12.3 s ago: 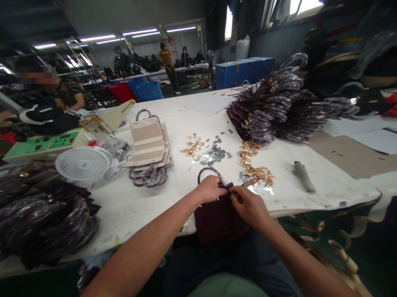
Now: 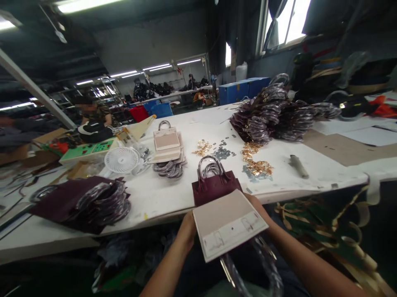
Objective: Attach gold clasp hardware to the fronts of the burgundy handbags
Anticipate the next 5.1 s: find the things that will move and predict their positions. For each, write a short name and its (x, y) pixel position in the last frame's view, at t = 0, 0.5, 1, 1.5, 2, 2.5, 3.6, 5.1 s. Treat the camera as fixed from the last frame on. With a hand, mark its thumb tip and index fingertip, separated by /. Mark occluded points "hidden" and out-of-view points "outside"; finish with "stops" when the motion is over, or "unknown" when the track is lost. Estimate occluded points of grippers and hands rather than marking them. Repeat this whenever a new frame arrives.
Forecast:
stack of burgundy handbag panels: (218, 195) (214, 195) (211, 186) (215, 185) (210, 186) (208, 189) (206, 188) (205, 188)
small gold strap clasp: hidden hidden hidden (262, 170) (219, 175) (207, 179) (200, 179) (199, 175)
left hand: (206, 212)/(209, 212) (204, 189)/(196, 185) (199, 178)/(188, 178) (196, 169)/(189, 167) (197, 173)/(196, 171) (199, 172)/(193, 176) (190, 175)/(192, 174) (192, 170)/(196, 168)
right hand: (235, 201)/(234, 201) (230, 193)/(232, 191) (238, 177)/(242, 175) (261, 170)/(261, 172) (219, 165)/(219, 169) (205, 172)/(205, 175) (199, 178)/(199, 176) (196, 174)/(199, 173)

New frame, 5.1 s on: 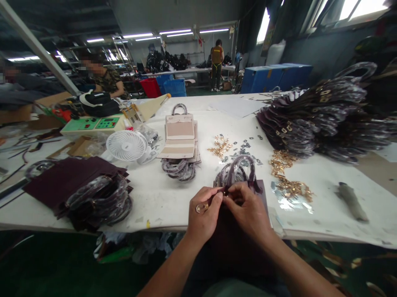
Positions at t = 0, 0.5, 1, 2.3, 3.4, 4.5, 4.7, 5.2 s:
stack of burgundy handbag panels: (239, 224) (244, 215) (245, 219) (246, 229) (248, 227) (247, 235) (250, 235) (254, 232)
small gold strap clasp: hidden hidden (310, 194) hidden (267, 193) (258, 194) (263, 196) (264, 193)
left hand: (222, 192)/(227, 189) (215, 184)/(210, 182) (220, 197)/(204, 175) (268, 195)/(266, 194) (255, 199)/(248, 186) (255, 199)/(242, 198) (258, 198)/(246, 197) (261, 197)/(252, 198)
right hand: (224, 196)/(227, 194) (229, 193)/(227, 189) (312, 192)/(314, 194) (248, 204)/(246, 203) (270, 194)/(267, 193) (262, 200)/(256, 191) (267, 201)/(260, 195) (271, 200)/(265, 200)

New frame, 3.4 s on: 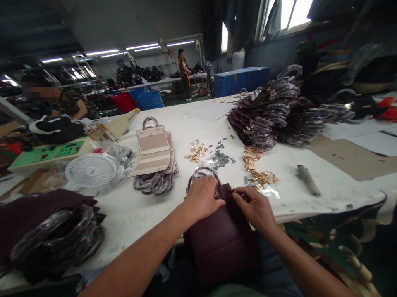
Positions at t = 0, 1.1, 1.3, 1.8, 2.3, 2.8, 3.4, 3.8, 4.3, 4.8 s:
small gold strap clasp: (233, 192) (225, 195) (228, 196) (227, 194) (228, 194) (224, 196) (221, 193) (221, 195) (224, 196) (220, 202)
left hand: (223, 201)/(216, 189) (222, 201)/(211, 203) (223, 200)/(212, 201) (224, 198)/(215, 202) (225, 198)/(217, 201) (219, 193)/(211, 197) (216, 193)/(210, 198) (217, 196)/(210, 201) (221, 199)/(217, 203) (217, 202)/(215, 206)
right hand: (234, 193)/(233, 192) (229, 200)/(224, 193) (232, 201)/(226, 196) (234, 199)/(230, 201) (233, 197)/(226, 184) (230, 199)/(228, 200) (226, 195)/(221, 192) (227, 196)/(221, 196) (225, 202)/(222, 194) (221, 207)/(223, 196)

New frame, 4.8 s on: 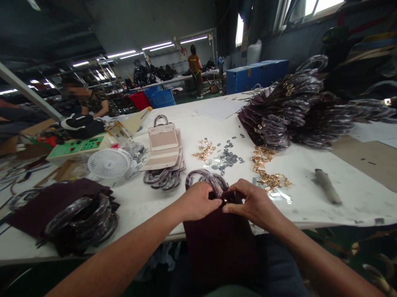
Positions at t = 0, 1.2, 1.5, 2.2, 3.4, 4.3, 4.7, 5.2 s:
stack of burgundy handbag panels: (219, 233) (221, 221) (216, 216) (214, 205) (221, 222) (221, 222) (221, 222) (218, 234)
small gold strap clasp: (225, 201) (229, 190) (236, 196) stops
gold turn-lock piece: hidden hidden hidden (206, 148) (216, 264) (218, 271) (217, 263) (208, 218)
left hand: (220, 201)/(219, 205) (215, 199)/(214, 183) (200, 218)/(196, 200) (197, 208)/(197, 197) (216, 268)/(218, 256) (218, 275)/(221, 269) (215, 269)/(217, 259) (198, 232)/(187, 212)
right hand: (224, 207)/(227, 196) (227, 192)/(232, 193) (224, 158)/(225, 160) (208, 148)/(209, 148) (220, 271)/(224, 271) (223, 266)/(221, 272) (222, 267)/(219, 254) (209, 220)/(210, 214)

